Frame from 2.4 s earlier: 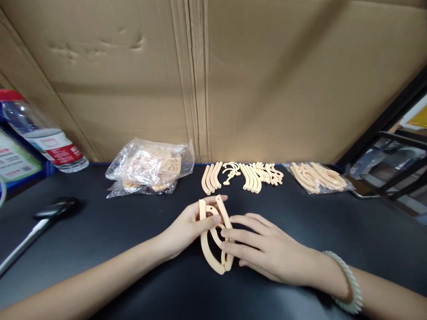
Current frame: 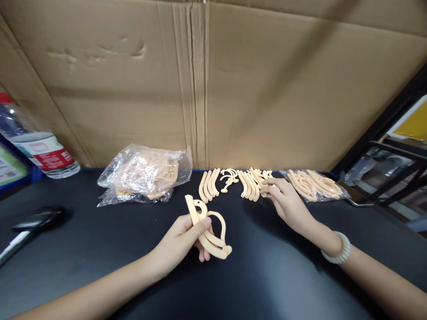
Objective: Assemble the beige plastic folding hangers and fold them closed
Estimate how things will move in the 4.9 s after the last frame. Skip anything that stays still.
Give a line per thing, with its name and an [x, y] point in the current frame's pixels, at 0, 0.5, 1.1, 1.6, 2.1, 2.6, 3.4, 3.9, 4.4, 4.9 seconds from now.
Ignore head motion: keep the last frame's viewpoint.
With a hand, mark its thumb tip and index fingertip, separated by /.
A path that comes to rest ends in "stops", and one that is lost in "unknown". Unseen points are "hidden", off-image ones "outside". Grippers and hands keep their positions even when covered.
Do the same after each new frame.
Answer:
beige curved hanger arm: [202, 236] [202, 237] [202, 237] [202, 238] [202, 237] [202, 238] [208, 240] [205, 239] [202, 234] [213, 232]
beige hanger hook: [222, 221] [223, 221] [223, 222] [224, 223] [223, 222] [224, 222] [226, 228] [243, 245] [233, 280] [213, 259]
small beige hanger extension piece: [208, 232] [209, 232] [209, 234] [209, 234] [209, 234] [210, 233] [215, 234] [212, 232] [238, 231] [251, 243]
left hand: [217, 218]/[213, 241] [217, 219]/[213, 240] [217, 220]/[213, 240] [218, 220]/[214, 242] [218, 220]/[214, 241] [218, 220]/[214, 241] [224, 225]/[222, 213] [218, 221]/[217, 211] [217, 222]/[219, 207] [216, 233]/[227, 224]
right hand: [269, 194]/[260, 194] [264, 194]/[257, 196] [262, 196]/[259, 197] [263, 200]/[255, 195] [261, 207]/[250, 199] [257, 210]/[251, 199] [249, 251]/[226, 241] [250, 246]/[232, 237] [250, 230]/[236, 217] [242, 232]/[233, 229]

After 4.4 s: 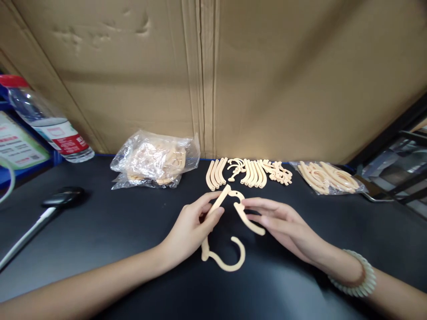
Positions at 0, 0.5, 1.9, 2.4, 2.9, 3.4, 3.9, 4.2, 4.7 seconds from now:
beige curved hanger arm: [209, 219] [220, 217] [202, 231] [198, 219] [206, 223] [206, 223] [206, 223] [206, 222] [217, 227]
beige hanger hook: [239, 262] [220, 242] [209, 258] [217, 216] [226, 216] [225, 216] [224, 216] [226, 215] [242, 212]
small beige hanger extension piece: [245, 218] [258, 230] [274, 203] [292, 169] [281, 170] [280, 170] [280, 170] [282, 168] [287, 171]
left hand: [224, 208]/[226, 194] [223, 218]/[233, 211] [226, 210]/[226, 225] [209, 187]/[206, 194] [211, 192]/[207, 199] [211, 192]/[208, 199] [212, 191]/[209, 199] [213, 193]/[208, 199] [221, 201]/[213, 206]
right hand: [258, 217]/[243, 204] [250, 219]/[240, 216] [273, 207]/[269, 210] [300, 176]/[289, 166] [285, 187]/[271, 177] [284, 186]/[272, 177] [280, 186]/[271, 178] [276, 187]/[269, 177] [243, 245]/[233, 232]

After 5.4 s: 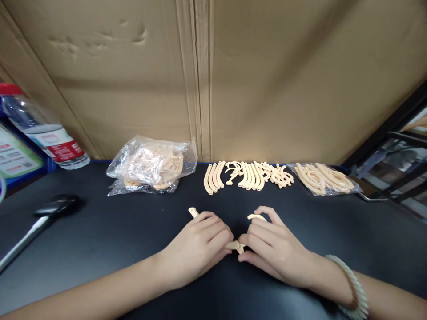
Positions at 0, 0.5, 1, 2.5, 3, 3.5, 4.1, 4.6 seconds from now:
beige curved hanger arm: [213, 236] [213, 237] [200, 192] [203, 178] stops
beige hanger hook: [262, 227] [261, 241] [265, 221] [233, 171] [246, 176] [239, 171] [237, 171] [234, 172]
left hand: [230, 245]/[229, 250] [225, 248]/[227, 258] [205, 209]/[216, 208] [205, 214]/[212, 199] [205, 215]/[212, 200] [206, 215]/[213, 201] [206, 217]/[212, 202] [205, 218]/[207, 209]
right hand: [241, 252]/[247, 251] [238, 263]/[247, 259] [250, 221]/[253, 227] [227, 185]/[227, 174] [245, 176]/[241, 176] [241, 172]/[237, 171] [238, 172]/[236, 173] [276, 179]/[267, 179]

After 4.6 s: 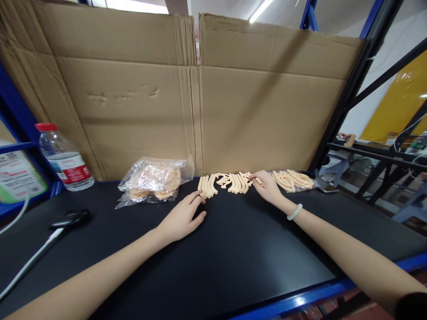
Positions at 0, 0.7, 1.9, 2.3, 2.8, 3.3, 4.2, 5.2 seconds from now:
left hand: [204, 211]/[205, 206] [205, 209]/[207, 205] [202, 201]/[206, 199] [200, 202]/[206, 199] [201, 203]/[206, 190] [198, 201]/[206, 189] [198, 201]/[205, 194] [201, 190]/[208, 191]
right hand: [255, 179]/[249, 180] [257, 176]/[251, 178] [229, 208]/[222, 211] [229, 208]/[221, 210] [228, 208]/[221, 211] [228, 208]/[221, 211] [228, 207]/[221, 210] [229, 205]/[222, 209]

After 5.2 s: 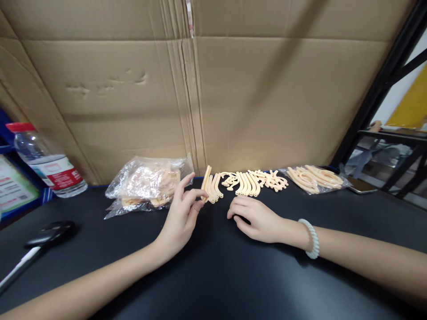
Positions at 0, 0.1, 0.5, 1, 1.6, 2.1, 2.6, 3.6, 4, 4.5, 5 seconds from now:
beige curved hanger arm: [205, 182] [213, 190] [217, 197] [202, 196] [203, 201] [200, 219] [201, 222] [201, 232] [203, 231] [204, 216] [207, 213]
beige hanger hook: [230, 180] [230, 180] [230, 180] [225, 179] [241, 189] [241, 198] [241, 202] [234, 197] [236, 198] [240, 199] [235, 200]
clear plastic bag of hanger parts: [149, 179] [147, 177] [146, 186] [147, 199] stops
left hand: [200, 199]/[209, 200] [204, 202]/[212, 203] [215, 212]/[216, 211] [217, 220]/[213, 218] [220, 216]/[205, 207] [225, 224]/[215, 221] [225, 227]/[216, 223] [225, 231]/[218, 230] [230, 235]/[219, 233] [227, 227]/[216, 224] [230, 228]/[218, 221]
right hand: [237, 217]/[228, 222] [237, 216]/[229, 222] [239, 200]/[233, 204] [223, 183]/[220, 185] [239, 183]/[237, 185] [237, 208]/[239, 201] [231, 217]/[232, 216] [226, 220]/[232, 221] [227, 221]/[234, 222] [228, 219]/[230, 223] [228, 224]/[235, 220]

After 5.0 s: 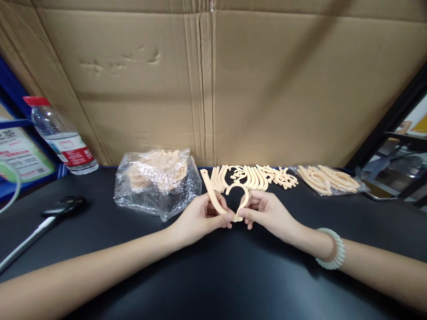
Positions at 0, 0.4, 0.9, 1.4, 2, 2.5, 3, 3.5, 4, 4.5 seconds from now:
beige curved hanger arm: [215, 201] [210, 198] [206, 197] [203, 197] [201, 201] [202, 203] [205, 207] [206, 208] [208, 211] [206, 201]
beige curved hanger arm: [265, 178] [266, 178] [268, 177] [270, 177] [253, 179] [250, 175] [253, 191] [249, 194] [249, 202] [255, 199]
beige hanger hook: [245, 191] [242, 188] [257, 200] [258, 204] [223, 186] [222, 197] [222, 204] [222, 208] [223, 209] [230, 197]
left hand: [237, 218]/[225, 210] [234, 211]/[220, 205] [232, 210]/[218, 204] [233, 214]/[227, 208] [232, 213]/[229, 210] [234, 216]/[231, 215] [234, 220]/[232, 218] [235, 225]/[233, 222] [235, 228]/[233, 224] [234, 221]/[228, 220]
right hand: [235, 214]/[242, 211] [249, 190]/[244, 188] [249, 192]/[243, 191] [270, 172]/[264, 169] [257, 187]/[254, 187] [247, 200]/[247, 195] [240, 210]/[239, 210] [237, 214]/[235, 216] [236, 222]/[234, 221] [235, 223]/[234, 223]

